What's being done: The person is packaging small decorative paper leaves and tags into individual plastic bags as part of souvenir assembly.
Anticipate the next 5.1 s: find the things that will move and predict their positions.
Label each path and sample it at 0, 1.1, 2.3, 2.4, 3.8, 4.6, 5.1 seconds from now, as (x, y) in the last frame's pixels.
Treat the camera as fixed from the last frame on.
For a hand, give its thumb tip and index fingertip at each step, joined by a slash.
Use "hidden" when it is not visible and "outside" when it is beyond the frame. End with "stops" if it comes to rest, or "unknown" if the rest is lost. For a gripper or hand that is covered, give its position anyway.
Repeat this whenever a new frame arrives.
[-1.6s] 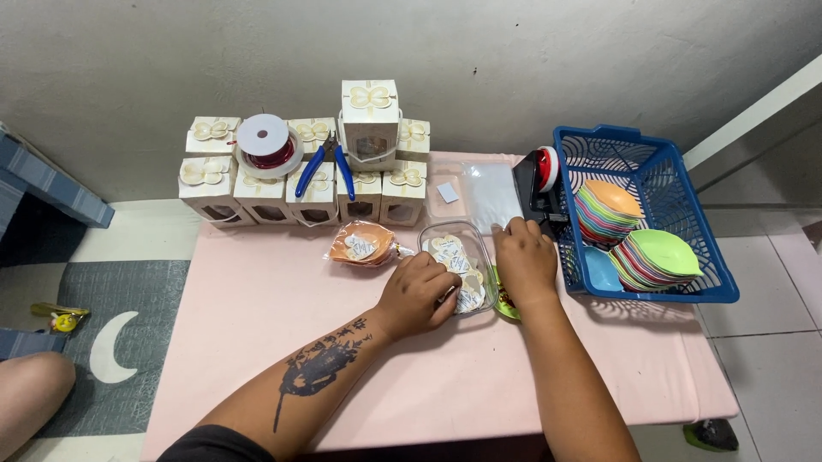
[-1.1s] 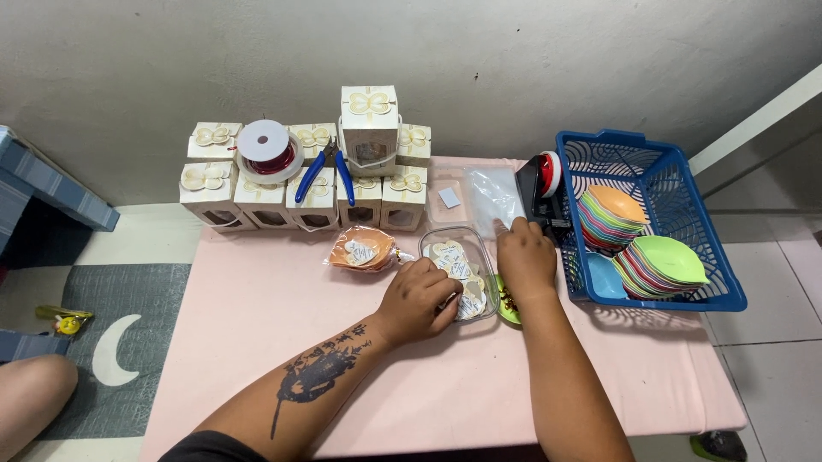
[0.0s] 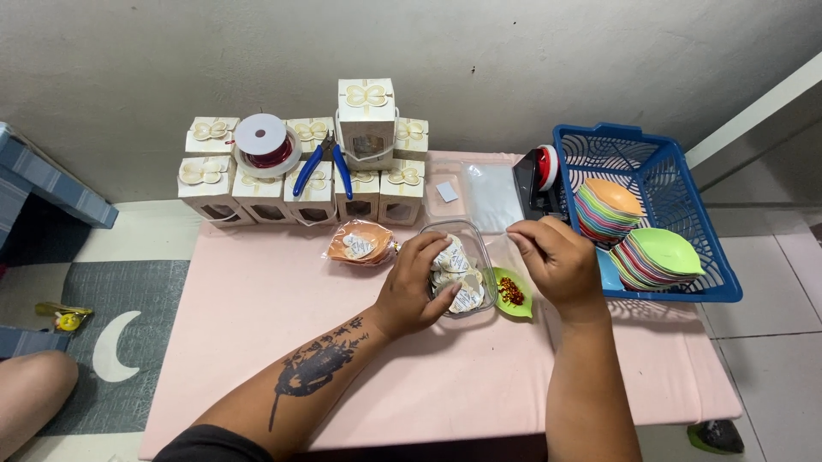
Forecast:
clear plastic bag: (480, 244) (449, 247) (442, 241) (442, 240) (446, 248) (424, 219) (422, 225)
left hand: (456, 282)/(448, 241) (447, 255)/(446, 262) (427, 238)/(429, 247) (429, 239)/(429, 249) (422, 242)/(435, 224) (399, 205)/(416, 177) (403, 215)/(411, 183)
right hand: (509, 230)/(505, 230) (471, 238)/(472, 230) (454, 261)/(447, 255) (454, 261)/(446, 255) (489, 241)/(466, 224) (413, 294)/(415, 242) (411, 303)/(404, 246)

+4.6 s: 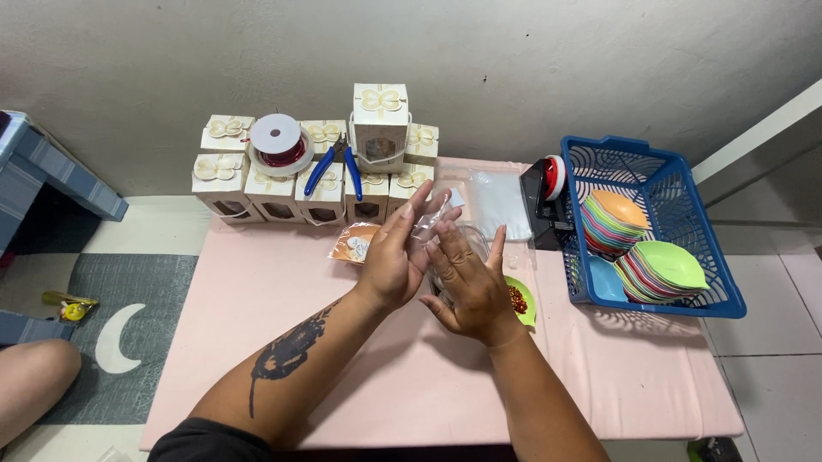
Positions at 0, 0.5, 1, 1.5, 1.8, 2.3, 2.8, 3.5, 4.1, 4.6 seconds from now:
clear plastic bag: (432, 223) (430, 229) (423, 232) (421, 238) (425, 245) (428, 243) (425, 243) (395, 228) (427, 233) (418, 231)
green leaf-shaped dish: (670, 264) (670, 264) (670, 264) (670, 264) (670, 264) (669, 262) (671, 248) (471, 252) (443, 248) (425, 234)
left hand: (408, 208)/(426, 182) (411, 218)/(420, 188) (459, 256)/(455, 220) (439, 239)/(423, 215) (453, 255)/(436, 221) (451, 255)/(441, 223) (441, 245)/(436, 217) (405, 216)/(397, 193) (436, 234)/(403, 196) (426, 236)/(398, 197)
right hand: (419, 297)/(423, 246) (416, 306)/(411, 249) (412, 326)/(414, 246) (503, 282)/(482, 284) (603, 230)/(609, 213) (657, 269)/(692, 246) (657, 257)/(682, 240) (471, 270)/(479, 272) (435, 276)/(446, 260) (465, 253)/(469, 239)

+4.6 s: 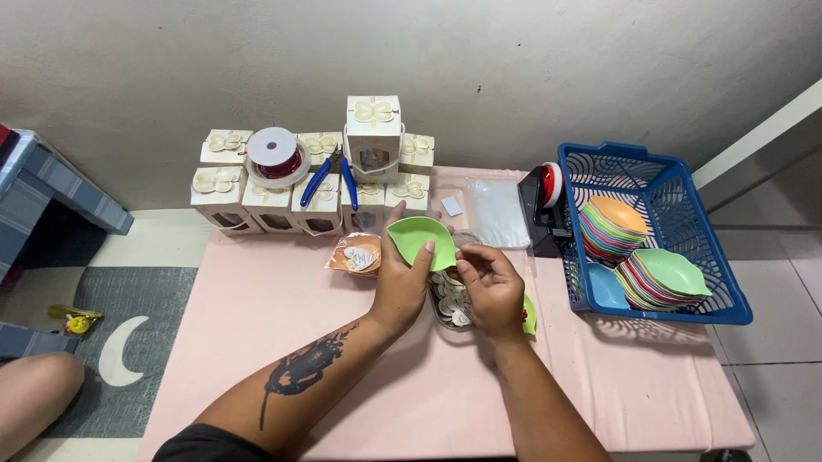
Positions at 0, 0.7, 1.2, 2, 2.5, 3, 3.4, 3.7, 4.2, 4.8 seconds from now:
clear plastic bag: (415, 240) (454, 248) (440, 274) (433, 276) (436, 270) (434, 273) (434, 276) (437, 276) (437, 279) (444, 279)
green leaf-shaped dish: (421, 243) (459, 253) (435, 281) (415, 284) (416, 279) (418, 281) (421, 281) (424, 281) (427, 285) (440, 284)
heart-shaped paper tag: hidden hidden hidden hidden (464, 261) (456, 263) (422, 284) (422, 286) (426, 289) (436, 290)
left hand: (422, 244)/(395, 206) (439, 240)/(444, 217) (430, 266)/(436, 249) (394, 271)/(418, 249) (393, 270)/(412, 243) (404, 270)/(422, 242) (412, 262)/(435, 253) (414, 271)/(427, 249) (415, 274)/(430, 252) (408, 267)/(421, 243)
right hand: (463, 261)/(467, 247) (503, 239)/(508, 234) (471, 253)/(464, 247) (471, 264)/(477, 259) (483, 254)/(490, 238) (486, 257)/(472, 257) (465, 270)/(458, 251) (459, 269)/(460, 261) (459, 269)/(458, 257) (479, 255)/(469, 251)

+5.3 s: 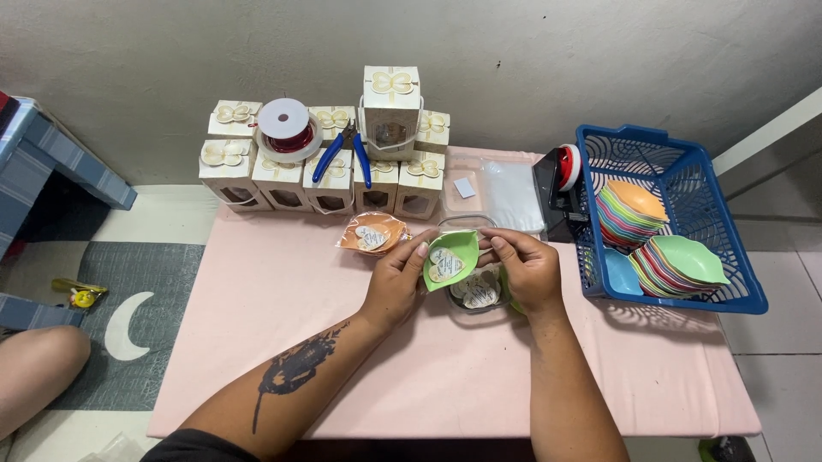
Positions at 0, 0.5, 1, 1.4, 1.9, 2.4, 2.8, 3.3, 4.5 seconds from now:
clear plastic bag: (456, 255) (453, 253) (455, 264) (449, 265) (447, 265) (455, 271) (451, 270) (451, 266) (456, 272)
green leaf-shaped dish: (451, 259) (448, 255) (447, 269) (435, 268) (430, 267) (439, 274) (439, 274) (431, 270) (440, 274)
heart-shaped paper tag: (444, 264) (442, 259) (442, 278) (430, 280) hidden hidden hidden hidden hidden
left hand: (423, 246)/(432, 228) (430, 250)/(427, 230) (467, 298)/(446, 234) (454, 287)/(436, 236) (448, 280)/(435, 238) (450, 290)/(446, 245) (455, 287)/(448, 247) (455, 281)/(436, 242) (456, 287)/(446, 247)
right hand: (496, 237)/(485, 230) (494, 239)/(481, 233) (482, 251)/(471, 247) (529, 235)/(507, 230) (475, 274)/(477, 246) (472, 273)/(482, 231) (471, 259)/(466, 262) (508, 247)/(473, 235) (467, 265)/(464, 258)

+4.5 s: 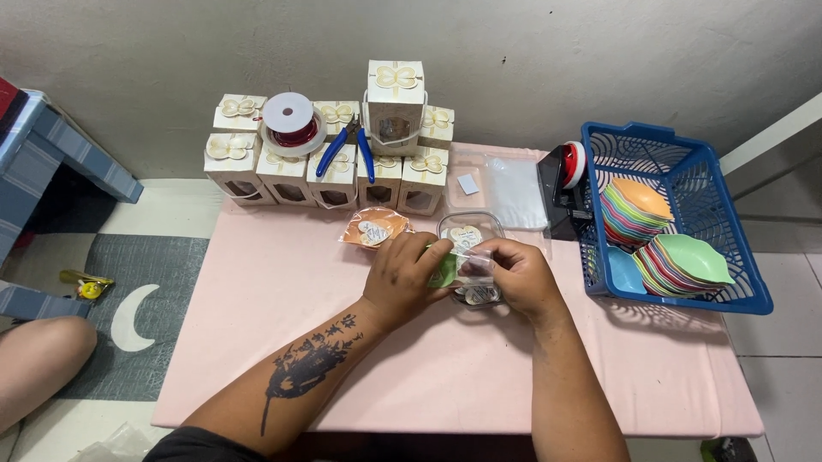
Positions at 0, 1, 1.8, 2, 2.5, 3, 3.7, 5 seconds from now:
clear plastic bag: (460, 268) (453, 265) (452, 266) (450, 267) (447, 267) (446, 266) stops
left hand: (460, 283)/(450, 243) (440, 277)/(442, 240) (447, 286)/(449, 241) (448, 286)/(450, 242) (445, 284)/(446, 242) (434, 276)/(445, 249) (442, 270)/(436, 250) (430, 264)/(432, 242)
right hand: (470, 261)/(467, 254) (463, 264)/(463, 257) (465, 258)/(461, 251) (467, 259)/(460, 254) (460, 275)/(457, 257) (458, 272)/(454, 264) (460, 274)/(471, 238) (472, 270)/(480, 226)

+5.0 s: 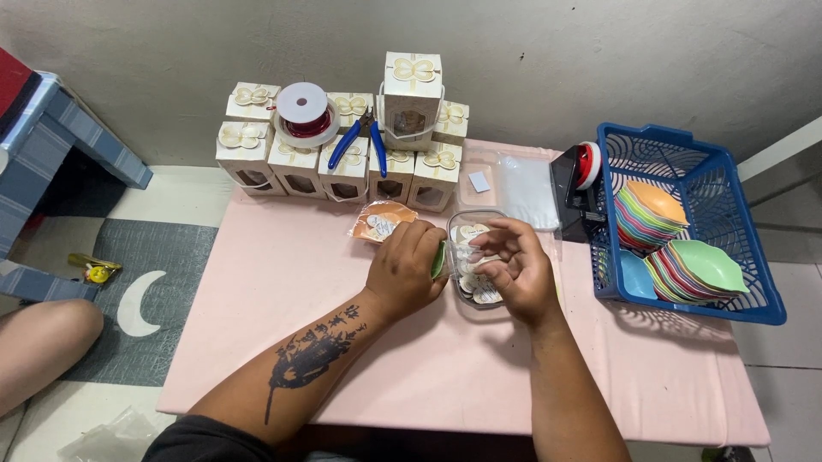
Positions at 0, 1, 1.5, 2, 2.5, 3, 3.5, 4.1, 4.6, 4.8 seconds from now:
left hand: (439, 261)/(442, 239) (433, 258)/(440, 241) (440, 265)/(443, 251) (442, 267)/(444, 252) (442, 273)/(441, 253) (449, 272)/(444, 253) (461, 277)/(454, 244) (472, 284)/(459, 243) (461, 280)/(461, 259) (459, 278)/(458, 263)
right hand: (483, 268)/(492, 224) (469, 280)/(486, 224) (455, 265)/(455, 259) (469, 261)/(458, 259) (457, 288)/(453, 266) (456, 269)/(456, 268) (465, 261)/(477, 263) (473, 254)/(470, 254) (467, 266)/(462, 269) (463, 267)/(460, 269)

